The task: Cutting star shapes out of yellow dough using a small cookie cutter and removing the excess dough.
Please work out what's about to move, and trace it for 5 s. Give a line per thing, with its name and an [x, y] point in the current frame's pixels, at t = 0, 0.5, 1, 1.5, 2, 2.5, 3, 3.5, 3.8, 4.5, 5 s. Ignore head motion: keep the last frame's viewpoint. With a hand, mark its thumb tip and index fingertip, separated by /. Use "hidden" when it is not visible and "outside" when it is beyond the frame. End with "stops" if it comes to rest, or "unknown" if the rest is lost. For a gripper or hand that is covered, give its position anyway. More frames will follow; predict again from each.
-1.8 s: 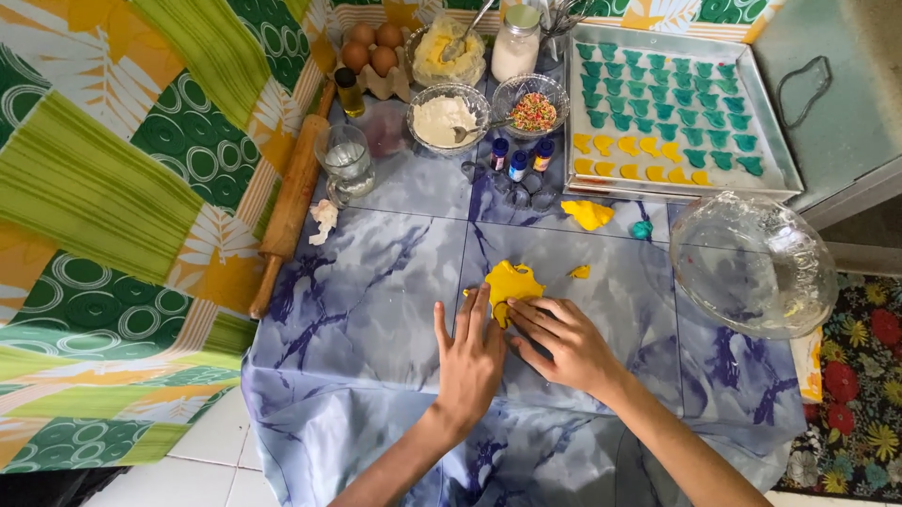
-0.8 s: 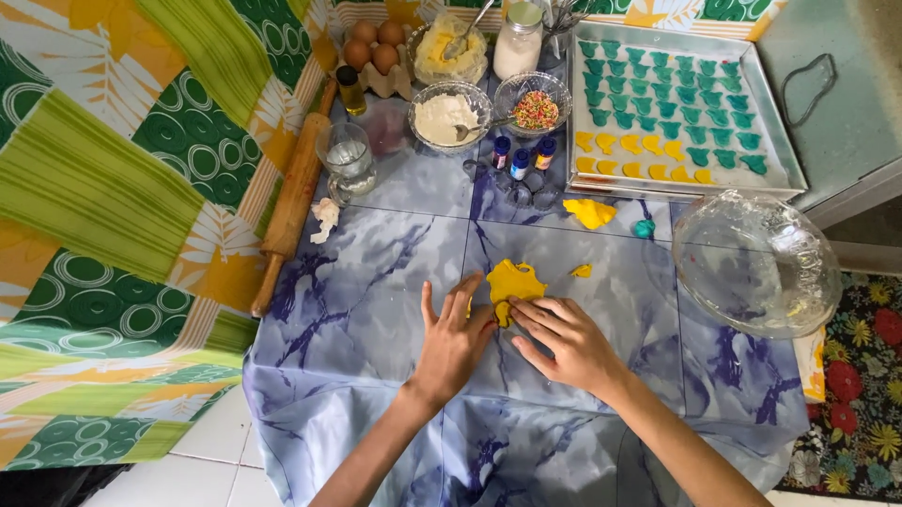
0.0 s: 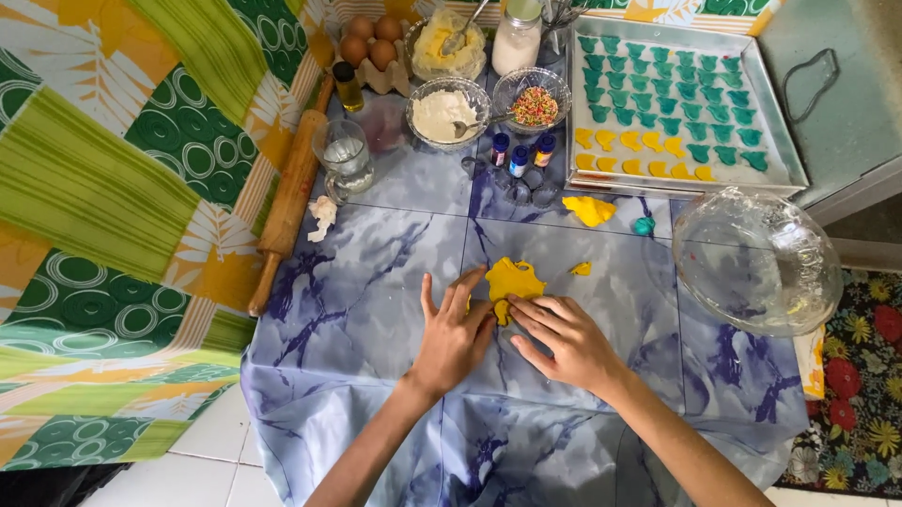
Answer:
left hand: [490, 315]/[487, 311] [494, 314]/[489, 307] [496, 321]/[490, 310] [490, 311]/[487, 297] [490, 300]/[486, 282] [486, 315]/[494, 296] [476, 329]/[498, 323] [478, 337]/[505, 326] [488, 334]/[506, 317] [512, 320]/[516, 310] [513, 320]/[511, 313]
right hand: [513, 335]/[506, 311] [515, 336]/[511, 316] [511, 347]/[502, 325] [515, 342]/[501, 326] [516, 343]/[499, 324] [532, 335]/[509, 303] [532, 332]/[509, 306] [531, 332]/[507, 308] [561, 318]/[537, 293] [548, 320]/[526, 302] [532, 325]/[521, 313]

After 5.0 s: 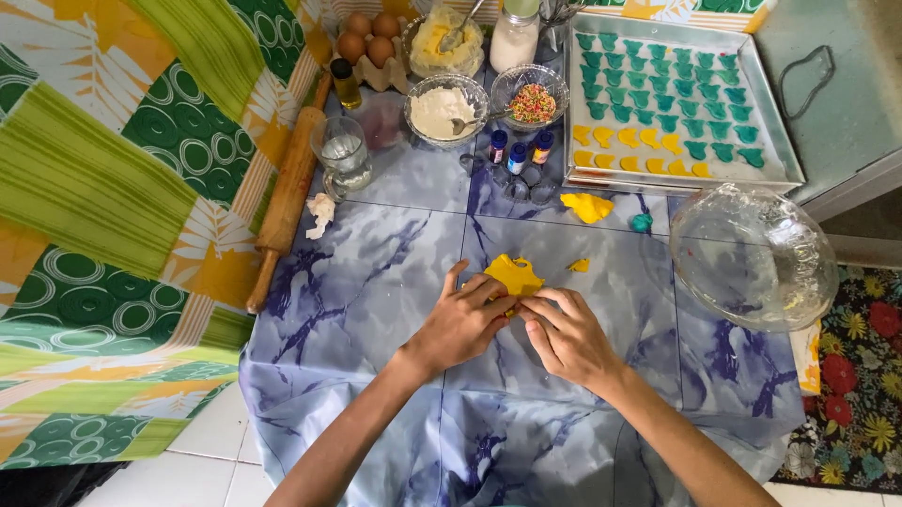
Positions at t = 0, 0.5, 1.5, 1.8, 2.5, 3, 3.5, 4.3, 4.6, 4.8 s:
small metal cookie cutter: [506, 307] [505, 307] [504, 309] [502, 309] [408, 243] stops
left hand: [508, 317]/[506, 311] [509, 315]/[511, 300] [507, 327]/[506, 297] [512, 330]/[507, 296] [484, 309]/[486, 280] [489, 305]/[492, 292] [490, 312]/[492, 297] [501, 304]/[500, 304] [500, 300]/[499, 300] [499, 297]/[499, 297]
right hand: [527, 322]/[517, 310] [531, 319]/[519, 309] [546, 316]/[525, 298] [546, 317]/[526, 298] [506, 327]/[514, 306] [501, 321]/[508, 308] [506, 318]/[505, 313] [505, 312]/[507, 309] stops

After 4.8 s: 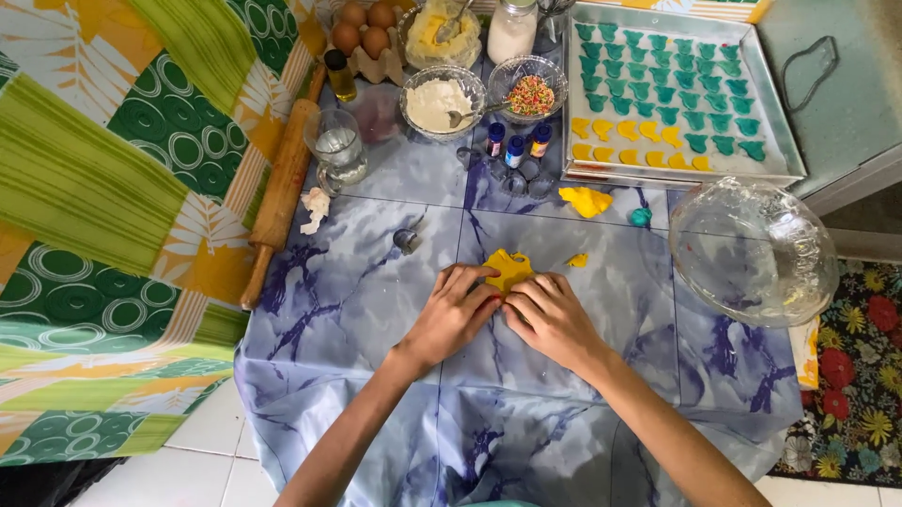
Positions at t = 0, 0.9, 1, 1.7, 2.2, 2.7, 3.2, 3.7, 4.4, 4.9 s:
yellow dough cut-out shape: hidden hidden hidden hidden hidden hidden hidden [507, 317] [495, 298] [510, 286]
left hand: [498, 295]/[498, 295] [501, 292]/[500, 290] [502, 291]/[501, 288] [501, 295]/[498, 289] [498, 300]/[497, 294] [507, 290]/[507, 283] [510, 298]/[511, 295] [502, 314]/[506, 314] [487, 296]/[499, 287] [507, 282]/[508, 250]
right hand: [503, 305]/[507, 303] [494, 308]/[508, 294] [495, 300]/[507, 293] [535, 286]/[520, 290] [532, 289]/[518, 296] [532, 289]/[518, 296] [529, 289]/[524, 296] [531, 289]/[523, 295] [535, 284]/[520, 284] [531, 294]/[536, 259]

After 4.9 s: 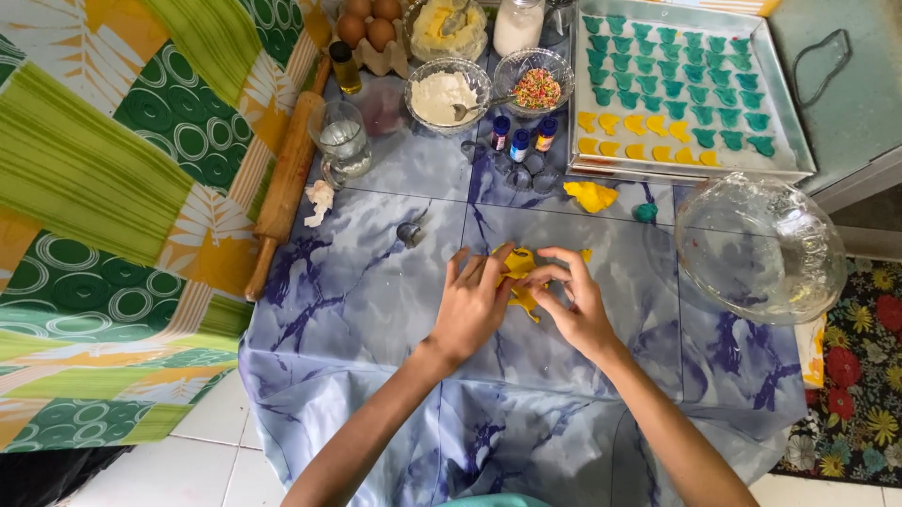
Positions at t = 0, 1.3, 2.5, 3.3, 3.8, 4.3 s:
yellow dough cut-out shape: [513, 280] [529, 279] [526, 280] [496, 253] [451, 225] [450, 227]
left hand: [510, 277]/[511, 245] [532, 290]/[528, 267] [526, 283]/[527, 275] [497, 263]/[497, 252] [454, 233]/[452, 226] [452, 234]/[452, 227]
right hand: [534, 289]/[539, 253] [545, 278]/[550, 248] [532, 285]/[544, 250] [557, 264]/[565, 242] [549, 265]/[556, 249] [590, 246]/[598, 232]

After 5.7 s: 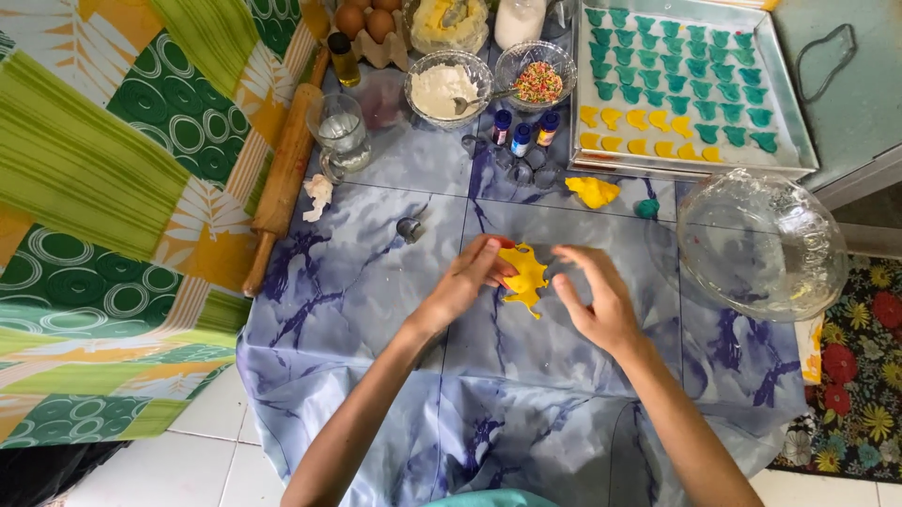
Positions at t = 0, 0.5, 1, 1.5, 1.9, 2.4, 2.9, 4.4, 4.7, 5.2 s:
yellow dough cut-out shape: [513, 259] [542, 280] [555, 295] [553, 296] [569, 275] [535, 290] [536, 289] [744, 145] [743, 146] [740, 152]
left hand: [493, 237]/[512, 243] [535, 232]/[535, 237] [471, 199]/[493, 203] [463, 201]/[486, 205] [519, 249]/[526, 288] [536, 285]/[544, 285] [523, 249]/[534, 286] [425, 179]/[453, 188] stops
right hand: [555, 274]/[556, 248] [537, 290]/[538, 273] [572, 268]/[567, 259] [559, 302]/[564, 291] [568, 280]/[573, 271] [534, 309]/[538, 283] [539, 283]/[539, 264] [739, 141]/[748, 135] [741, 145]/[748, 137] [752, 129]/[751, 136]

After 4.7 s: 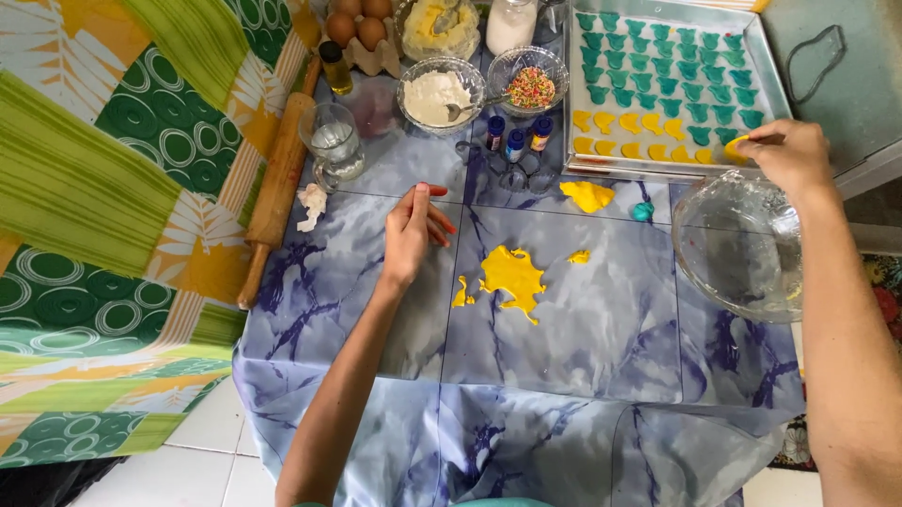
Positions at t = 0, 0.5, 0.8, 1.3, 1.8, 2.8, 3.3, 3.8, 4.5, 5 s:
small metal cookie cutter: hidden hidden hidden hidden hidden hidden hidden hidden [407, 238] [430, 239]
left hand: [422, 185]/[450, 196] [421, 186]/[449, 194] [418, 184]/[449, 195] [418, 184]/[449, 193] [416, 184]/[447, 194] [415, 185]/[446, 195] [419, 198]/[427, 198] [413, 208]/[420, 202] [406, 265]/[407, 217] [428, 257]/[422, 219]
right hand: [735, 145]/[742, 137] [746, 130]/[745, 137] [753, 123]/[742, 139] [753, 124]/[742, 139] [757, 126]/[740, 146] [765, 123]/[743, 144] [777, 137]/[779, 125] [602, 243]/[596, 240] stops

